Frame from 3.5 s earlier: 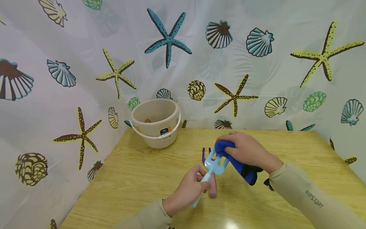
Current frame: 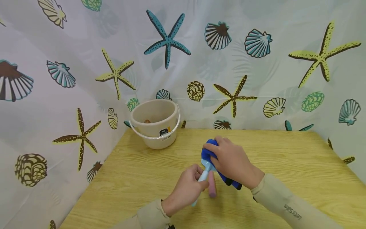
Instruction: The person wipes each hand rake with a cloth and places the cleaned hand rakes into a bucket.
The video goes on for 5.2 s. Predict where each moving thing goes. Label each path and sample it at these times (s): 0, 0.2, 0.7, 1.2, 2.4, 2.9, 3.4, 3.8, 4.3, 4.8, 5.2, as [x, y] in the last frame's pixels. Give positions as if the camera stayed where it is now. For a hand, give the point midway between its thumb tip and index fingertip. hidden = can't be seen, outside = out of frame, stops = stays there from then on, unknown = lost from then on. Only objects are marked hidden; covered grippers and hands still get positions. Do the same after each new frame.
light blue hand rake: [205, 174] [205, 178] [210, 180] [206, 174] [202, 168] [205, 173] [204, 174] [207, 175] [206, 175] [206, 175] [180, 149]
blue cloth with black trim: [218, 163] [212, 169] [232, 163] [229, 168] [233, 159] [222, 166] [225, 177] [220, 168] [219, 175] [222, 164] [245, 160]
left hand: [208, 176] [209, 177] [211, 183] [210, 176] [206, 168] [210, 175] [209, 178] [211, 181] [211, 181] [208, 180] [187, 154]
right hand: [206, 152] [202, 161] [215, 146] [217, 146] [225, 141] [213, 153] [212, 163] [208, 156] [206, 162] [212, 155] [232, 148]

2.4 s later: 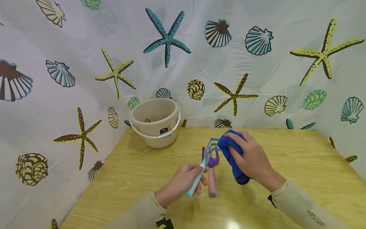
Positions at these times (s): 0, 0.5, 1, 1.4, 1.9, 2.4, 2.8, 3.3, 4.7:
light blue hand rake: [202, 167] [205, 172] [205, 173] [207, 174] [207, 174] [206, 174] [180, 148] [153, 104] hidden
blue cloth with black trim: [233, 158] [222, 165] [225, 176] [221, 167] [219, 174] [222, 163] [245, 159] [252, 171] [272, 177]
left hand: [206, 167] [210, 174] [210, 178] [212, 180] [211, 180] [208, 179] [187, 154] [157, 112] [167, 110]
right hand: [225, 140] [213, 152] [212, 162] [209, 155] [206, 161] [212, 154] [232, 147] [234, 157] [254, 162]

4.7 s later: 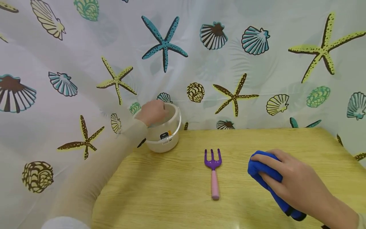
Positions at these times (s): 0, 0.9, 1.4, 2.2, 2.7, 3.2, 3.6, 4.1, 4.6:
purple hand rake with pink handle: [214, 174] [213, 170] [210, 171] [211, 177] [209, 178] [208, 177] [207, 177] [206, 179] [208, 180]
blue cloth with black trim: [271, 181] [260, 174] [243, 170] [226, 170] [225, 175] [223, 163] [224, 176] [226, 178] [231, 176]
left hand: [167, 115] [213, 176] [214, 173] [215, 182] [214, 183] stops
right hand: [253, 166] [244, 158] [229, 152] [215, 161] [213, 166] [211, 154] [211, 164] [214, 167] [219, 167]

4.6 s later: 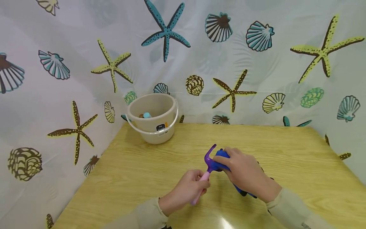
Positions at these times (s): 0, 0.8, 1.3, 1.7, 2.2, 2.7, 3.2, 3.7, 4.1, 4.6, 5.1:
blue cloth with black trim: [228, 170] [228, 171] [228, 159] [230, 157] [232, 147] [224, 151] [219, 161] [226, 157] [230, 147] [234, 141] [227, 149]
right hand: [217, 161] [217, 161] [219, 152] [214, 155] [217, 146] [207, 148] [204, 154] [208, 153] [212, 145] [215, 134] [209, 147]

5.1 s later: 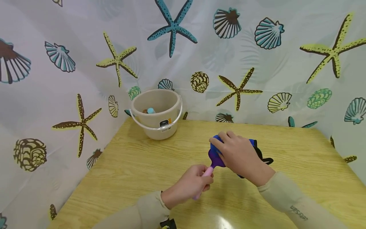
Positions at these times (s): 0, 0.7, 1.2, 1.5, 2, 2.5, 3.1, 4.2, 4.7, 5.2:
purple hand rake with pink handle: [209, 170] [208, 171] [209, 171] [206, 168] [208, 170] [206, 168] [208, 171] [215, 178] stops
blue cloth with black trim: [232, 148] [230, 159] [238, 147] [237, 170] [242, 154] [232, 171] [232, 171] [229, 169] [231, 176] [230, 173]
left hand: [213, 175] [213, 175] [213, 177] [212, 173] [214, 175] [212, 172] [213, 177] [219, 183] stops
right hand: [213, 145] [215, 152] [224, 145] [221, 153] [226, 148] [218, 155] [217, 157] [214, 155] [215, 163] [214, 158]

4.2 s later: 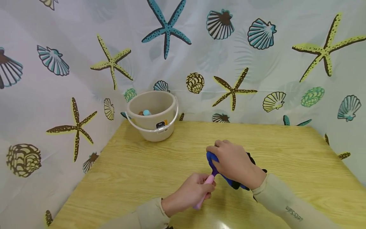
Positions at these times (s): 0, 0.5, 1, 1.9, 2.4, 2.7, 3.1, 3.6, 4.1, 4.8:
blue cloth with black trim: [225, 169] [227, 176] [227, 173] [235, 154] [228, 156] [230, 152] [233, 148] [228, 152] [228, 173] [228, 172]
right hand: [210, 155] [211, 163] [210, 159] [219, 150] [211, 152] [213, 150] [214, 143] [210, 149] [210, 162] [214, 161]

